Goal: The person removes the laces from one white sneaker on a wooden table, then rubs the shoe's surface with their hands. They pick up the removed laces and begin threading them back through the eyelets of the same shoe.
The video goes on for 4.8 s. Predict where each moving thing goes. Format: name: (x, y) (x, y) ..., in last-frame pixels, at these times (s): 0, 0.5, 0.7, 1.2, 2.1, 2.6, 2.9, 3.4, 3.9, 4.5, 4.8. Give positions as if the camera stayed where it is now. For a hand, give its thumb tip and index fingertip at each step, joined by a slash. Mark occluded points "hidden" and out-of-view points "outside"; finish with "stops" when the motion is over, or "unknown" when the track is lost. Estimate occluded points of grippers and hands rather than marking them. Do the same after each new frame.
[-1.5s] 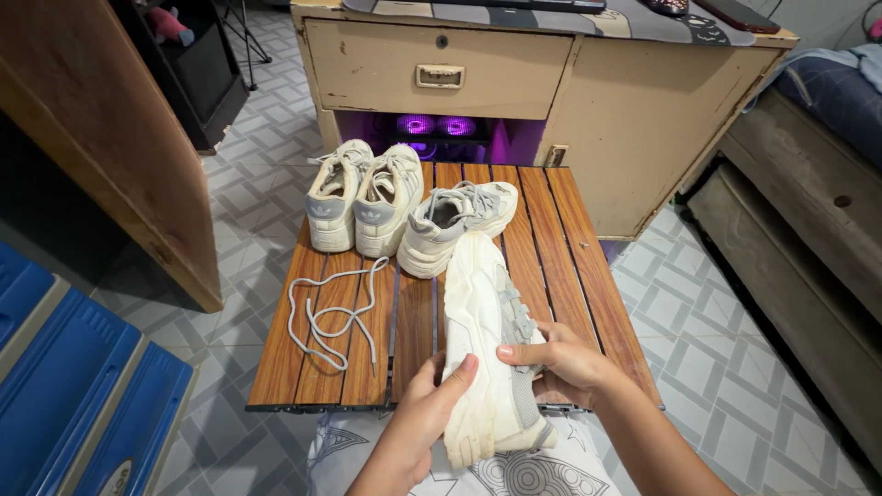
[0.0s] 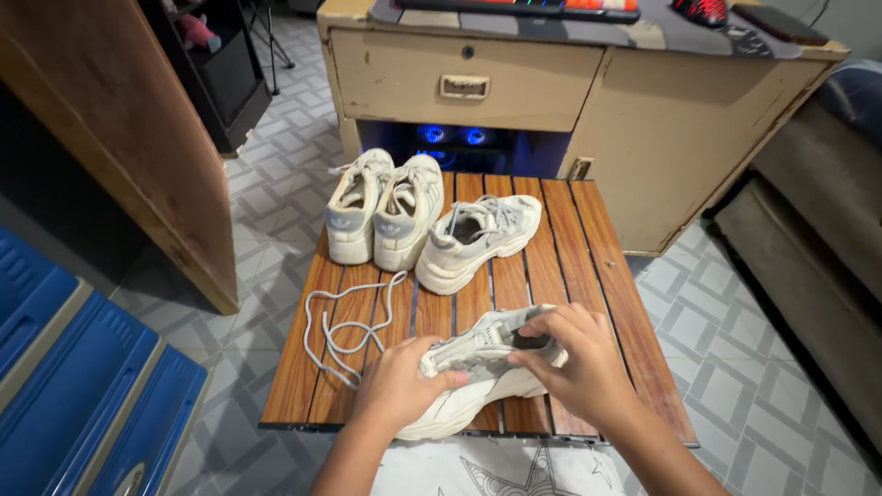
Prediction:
unlaced white chunky sneaker: (475, 369) (478, 367) (475, 367) (485, 341) (484, 332) (479, 335) (481, 337) (519, 366) (513, 356) stops
loose gray shoelace: (350, 328) (350, 328) (350, 328) (350, 328) (350, 328) (350, 328) (350, 328) (350, 328) (361, 326) (362, 344) (378, 351)
left hand: (466, 382)/(435, 343) (496, 404)/(461, 320) (495, 376)/(464, 329) (485, 327)/(462, 302) (482, 305)/(458, 302) (483, 303)/(462, 306) (482, 309)/(464, 304) (538, 363)/(527, 325) (383, 344)/(372, 324) (431, 355)/(423, 343) (400, 354)/(395, 349)
right hand: (509, 367)/(523, 335) (494, 368)/(521, 371) (492, 365)/(500, 342) (437, 412)/(478, 345) (445, 433)/(461, 352) (507, 375)/(508, 394) (515, 373)/(511, 382) (576, 393)/(583, 357) (584, 376)/(583, 358) (473, 386)/(454, 378) (464, 396)/(457, 375)

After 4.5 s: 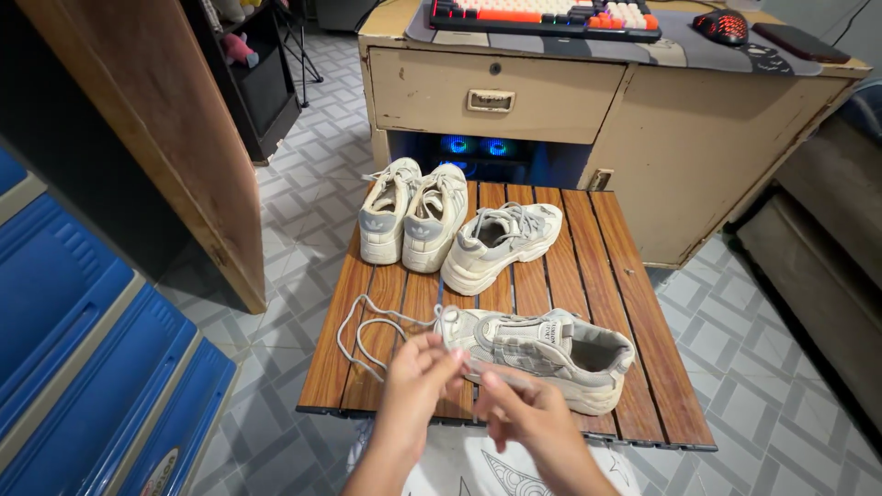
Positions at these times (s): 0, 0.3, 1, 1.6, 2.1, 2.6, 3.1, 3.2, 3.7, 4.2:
unlaced white chunky sneaker: (535, 355) (535, 355) (537, 362) (594, 342) (534, 334) stops
laced white chunky sneaker: (502, 244) (502, 244) (520, 249) (464, 282) (417, 321) (419, 331) (395, 328) (399, 321) (420, 330) (423, 324)
loose gray shoelace: (393, 336) (407, 344) (440, 367) (495, 356) (457, 367) (479, 374) (483, 382) (484, 381) (479, 405) (470, 411)
left hand: (454, 351)/(446, 341) (425, 350)/(419, 346) (465, 286)/(473, 247) (451, 319)/(437, 308) (417, 374)/(402, 368) (403, 340)/(372, 299) (356, 289)/(375, 283) (367, 276)/(389, 275) (401, 260)/(416, 254) (420, 280)/(415, 264)
right hand: (494, 383)/(476, 375) (486, 391)/(479, 372) (585, 387)/(583, 372) (618, 354)/(626, 358) (527, 364)/(531, 368) (574, 345)/(559, 337) (558, 372)/(550, 363) (547, 382)/(543, 376) (556, 384)/(548, 372) (568, 367)/(555, 361)

